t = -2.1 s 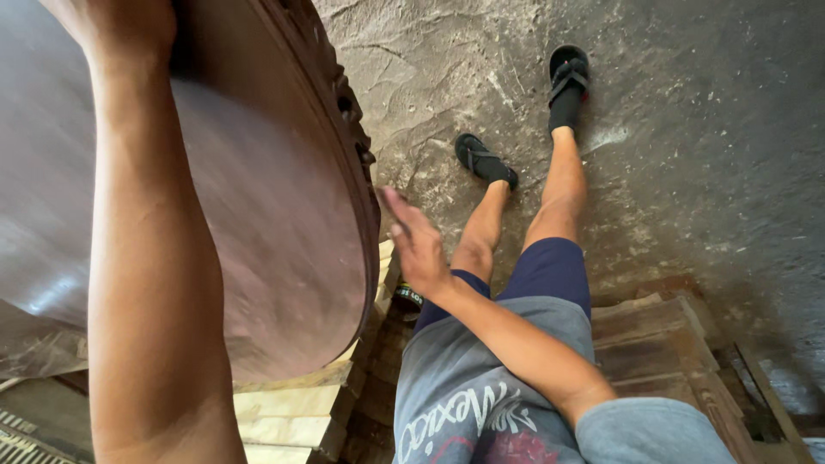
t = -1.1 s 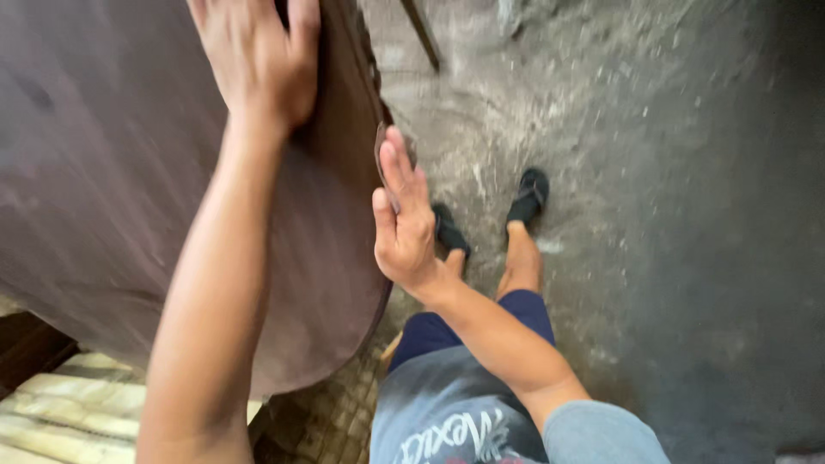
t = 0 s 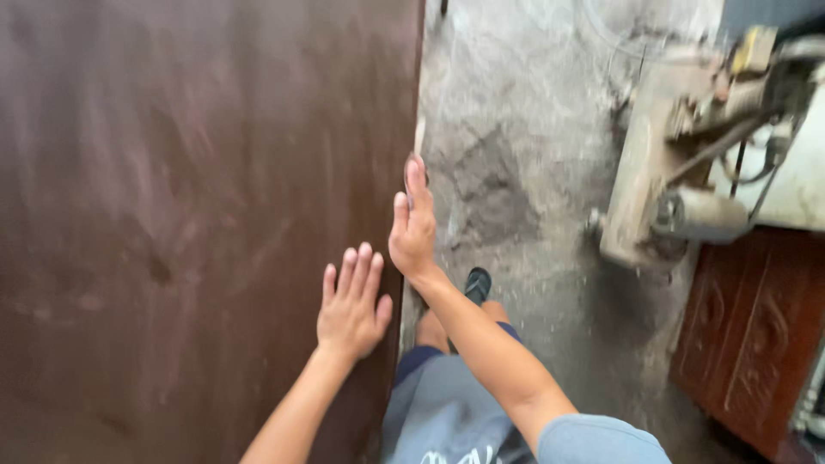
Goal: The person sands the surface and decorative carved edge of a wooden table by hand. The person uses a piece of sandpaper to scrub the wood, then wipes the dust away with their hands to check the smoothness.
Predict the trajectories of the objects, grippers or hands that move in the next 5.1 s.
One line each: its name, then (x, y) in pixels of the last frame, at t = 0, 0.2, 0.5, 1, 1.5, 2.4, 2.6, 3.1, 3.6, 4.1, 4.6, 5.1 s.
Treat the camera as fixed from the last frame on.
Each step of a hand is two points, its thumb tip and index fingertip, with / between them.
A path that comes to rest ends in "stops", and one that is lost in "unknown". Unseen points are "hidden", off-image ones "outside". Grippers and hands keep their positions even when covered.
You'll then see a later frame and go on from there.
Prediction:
small piece of reddish-brown sandpaper: (412, 174) (415, 133) (422, 47) outside outside outside outside outside outside outside (367, 172) (354, 315)
left hand: (387, 293)/(374, 250) (407, 257)/(381, 212) (412, 184)/(387, 141) (422, 85)/(400, 36) outside outside outside outside outside (591, 63)/(568, 103) (513, 156)/(502, 194) (371, 321)/(388, 321)
right hand: (402, 195)/(412, 163) (405, 154)/(416, 120) (410, 70)/(422, 30) outside outside outside outside outside outside outside (398, 170)/(374, 194) (384, 302)/(369, 329)

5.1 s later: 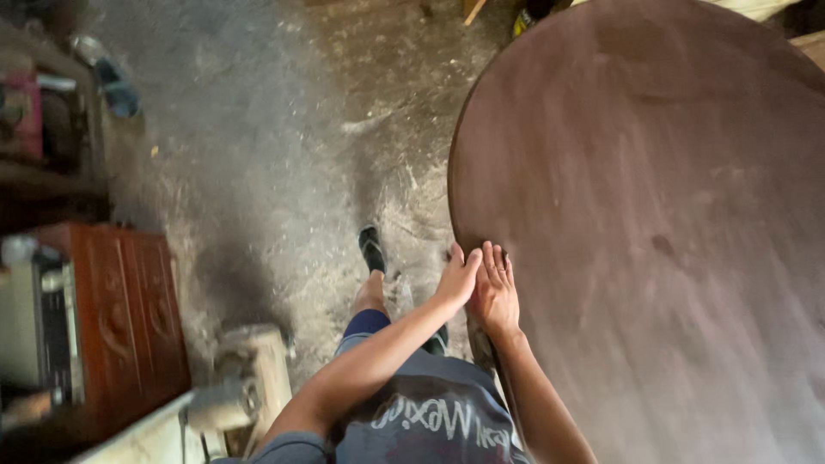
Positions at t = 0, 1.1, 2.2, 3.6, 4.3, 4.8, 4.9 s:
small piece of reddish-brown sandpaper: (498, 260) (532, 62) (569, 56) outside (803, 63) (780, 48) (811, 23)
left hand: (477, 252)/(456, 243) (479, 75)/(481, 80) (581, 4)/(580, 17) (766, 13)/(771, 24) (769, 32)/(769, 52) outside outside/(821, 30)
right hand: (477, 279)/(480, 252) (505, 62)/(525, 49) (553, 44)/(577, 49) (812, 70)/outside (749, 30)/(774, 42) (785, 46)/(785, 60) (806, 38)/(795, 46)

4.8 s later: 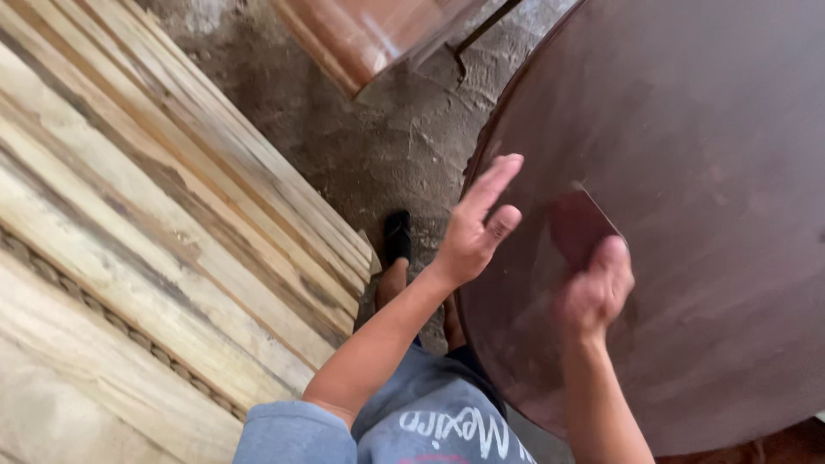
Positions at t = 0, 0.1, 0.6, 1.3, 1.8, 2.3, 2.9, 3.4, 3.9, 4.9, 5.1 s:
small piece of reddish-brown sandpaper: (583, 226) (519, 196) (485, 104) (440, 73) outside outside (462, 146) (463, 260) (464, 350) (476, 360) (500, 392)
left hand: (507, 202)/(507, 156) (511, 225)/(517, 171) (485, 109)/(495, 77) (445, 77)/(457, 52) outside (590, 6)/outside (460, 160)/(472, 133) (451, 287)/(449, 256) (474, 360)/(476, 346) (491, 375)/(483, 354) (515, 402)/(515, 391)
right hand: (601, 237)/(590, 206) (567, 206)/(537, 185) (597, 156)/(618, 134) (598, 156)/(614, 138) (609, 155)/(615, 135) (608, 157)/(614, 137) (605, 165)/(608, 147) (564, 307)/(567, 287) (576, 378)/(582, 363) outside outside

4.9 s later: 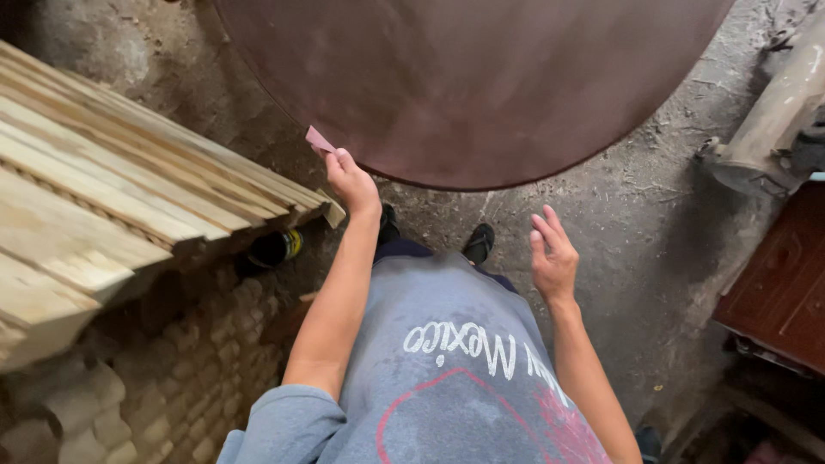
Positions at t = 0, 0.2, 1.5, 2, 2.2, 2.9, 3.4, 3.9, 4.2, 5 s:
small piece of reddish-brown sandpaper: (320, 140) (356, 165) (535, 201) (665, 150) (696, 69) (640, 128) (480, 207) (453, 207) (403, 196) (449, 183)
left hand: (339, 149)/(335, 142) (378, 171)/(383, 169) (521, 190)/(520, 192) (476, 190)/(517, 172) (471, 198)/(509, 175) (427, 194)/(439, 163) (371, 177)/(357, 147) (398, 190)/(367, 172) (391, 197)/(409, 183) (465, 184)/(445, 180)
right hand: (536, 230)/(538, 215) (559, 229)/(556, 214) (541, 214)/(528, 199) (662, 150)/(661, 136) (687, 73)/(702, 56) (629, 127)/(650, 115) (479, 214)/(478, 214) (465, 218)/(451, 205) (423, 190)/(403, 201) (546, 132)/(525, 142)

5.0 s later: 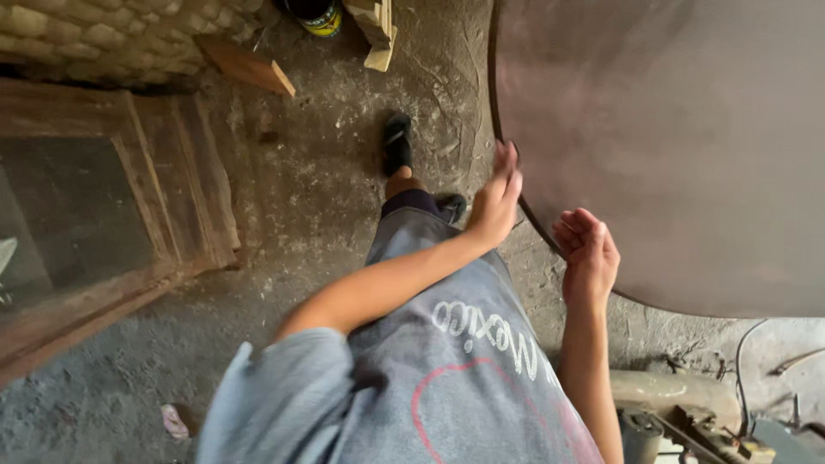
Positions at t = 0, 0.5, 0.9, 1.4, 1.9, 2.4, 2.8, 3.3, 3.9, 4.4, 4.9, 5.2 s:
small piece of reddish-brown sandpaper: (509, 157) (575, 239) (619, 244) (616, 175) (580, 174) (567, 52) outside outside (594, 150) (626, 231) (681, 265) (680, 277)
left hand: (517, 174)/(510, 152) (567, 239)/(571, 240) (541, 195)/(558, 149) (556, 134)/(581, 81) (572, 28)/outside outside (530, 10)/outside (485, 44)/(474, 27) (488, 22)/(468, 4) (583, 154)/(621, 106) (655, 356)/(689, 340) outside
right hand: (604, 224)/(580, 210) (591, 263)/(581, 236) (604, 256)/(606, 238) (579, 188)/(609, 164) (546, 186)/(573, 160) (557, 84)/(569, 42) outside outside (555, 161)/(581, 134) (592, 231)/(625, 216) (637, 268)/(675, 251) (649, 282)/(677, 265)

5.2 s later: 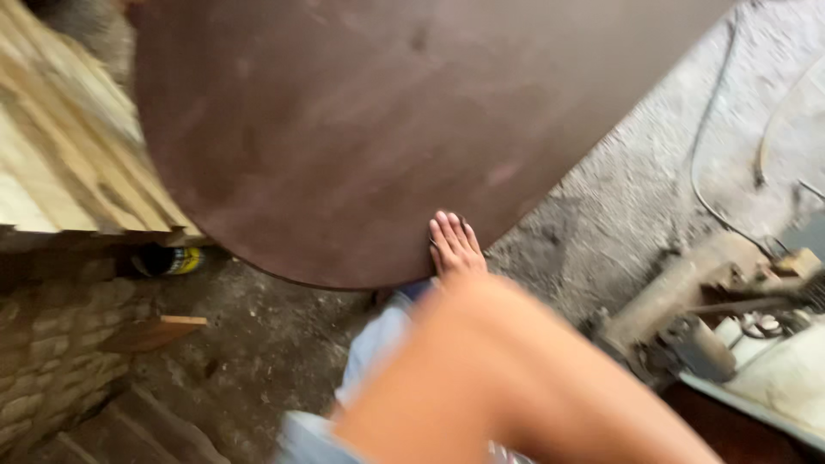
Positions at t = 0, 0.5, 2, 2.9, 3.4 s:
small piece of reddish-brown sandpaper: (450, 231) (525, 174) (424, 76) (468, 17) (371, 30)
left hand: (627, 374)/(645, 352) (453, 138)/(425, 106) (445, 138)/(404, 125) (309, 210)/(265, 221) (284, 195)/(238, 207)
right hand: (437, 252)/(437, 226) (510, 191)/(511, 165) (434, 89)/(416, 67) (467, 46)/(460, 15) (361, 59)/(351, 31)

